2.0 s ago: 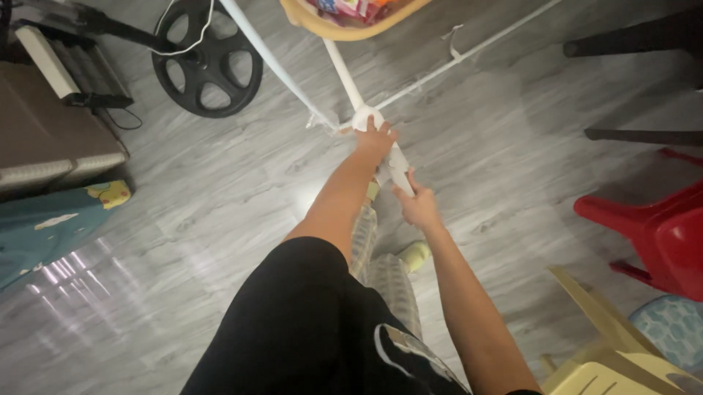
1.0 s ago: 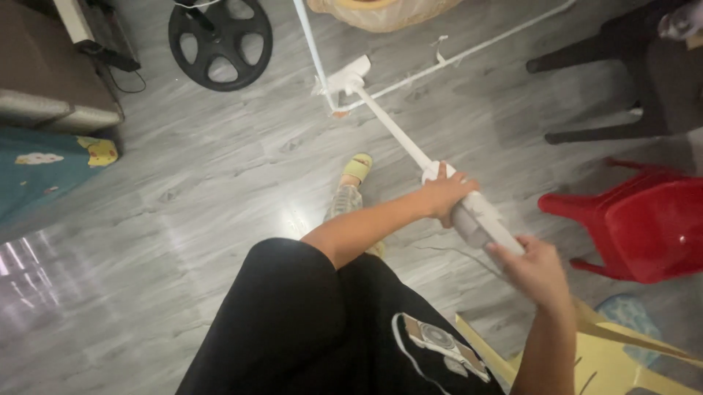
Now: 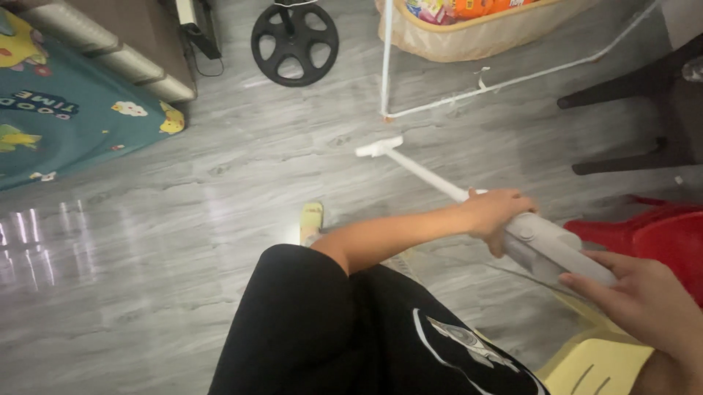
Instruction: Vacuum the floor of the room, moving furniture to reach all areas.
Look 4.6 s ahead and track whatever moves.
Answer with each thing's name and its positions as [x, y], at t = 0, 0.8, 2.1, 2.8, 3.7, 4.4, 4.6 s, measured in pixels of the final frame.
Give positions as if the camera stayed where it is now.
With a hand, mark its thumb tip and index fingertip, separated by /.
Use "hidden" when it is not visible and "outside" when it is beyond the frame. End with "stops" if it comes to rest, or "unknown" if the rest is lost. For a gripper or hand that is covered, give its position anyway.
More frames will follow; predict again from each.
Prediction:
white stick vacuum cleaner: [470, 197] [304, 173] [237, 98] [220, 58] outside outside outside
left hand: [493, 254]/[535, 214] [325, 215]/[351, 181] [273, 152]/[264, 97] [259, 97]/[244, 60] outside [197, 53]/[190, 9] [186, 51]/[177, 4]
right hand: [562, 282]/[578, 262] [342, 237]/[352, 216] [269, 125]/[277, 129] [243, 75]/[250, 79] outside [157, 21]/[169, 25] [145, 21]/[156, 27]

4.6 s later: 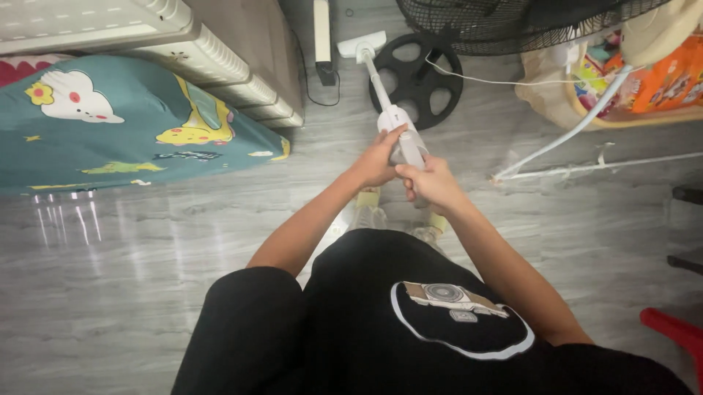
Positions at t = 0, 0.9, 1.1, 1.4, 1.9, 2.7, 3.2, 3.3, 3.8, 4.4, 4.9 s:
white stick vacuum cleaner: [391, 117] [394, 100] [399, 112] [389, 103] [408, 97] [410, 89] [428, 86] [425, 81] [435, 97] [412, 99] [400, 99]
left hand: [402, 172]/[405, 124] [402, 152]/[419, 114] [420, 163]/[423, 117] [405, 154]/[416, 113] [408, 146]/[436, 118] [430, 139]/[421, 100] [449, 127]/[448, 97] [448, 118]/[451, 86] [456, 139]/[460, 106] [431, 143]/[428, 114] [407, 141]/[410, 114]
right hand: [399, 167]/[400, 166] [408, 144]/[412, 144] [418, 158]/[420, 154] [406, 149]/[410, 145] [423, 143]/[426, 145] [423, 144]/[426, 131] [454, 135]/[454, 125] [452, 124]/[456, 111] [465, 152]/[466, 140] [436, 156]/[436, 139] [415, 153]/[417, 145]

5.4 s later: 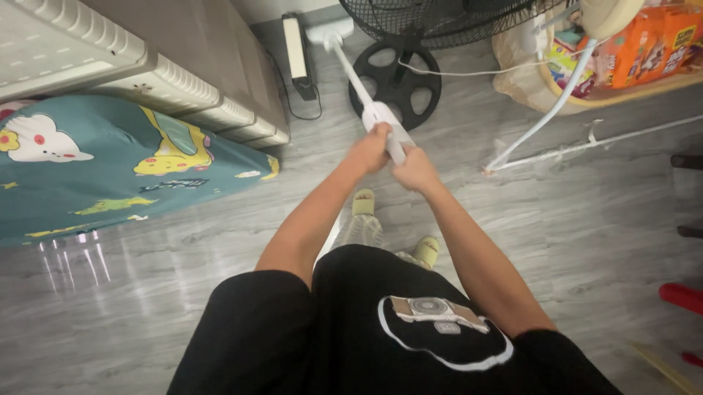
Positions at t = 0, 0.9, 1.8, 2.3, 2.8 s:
white stick vacuum cleaner: [376, 114] [460, 231] [432, 298] [457, 327] [438, 374]
left hand: [388, 154]/[387, 127] [500, 265]/[489, 234] [456, 350]/[461, 302] [453, 385]/[479, 354] outside/[449, 391]
right hand: [396, 164]/[393, 151] [524, 289]/[515, 268] [465, 377]/[471, 363] outside/[488, 394] outside

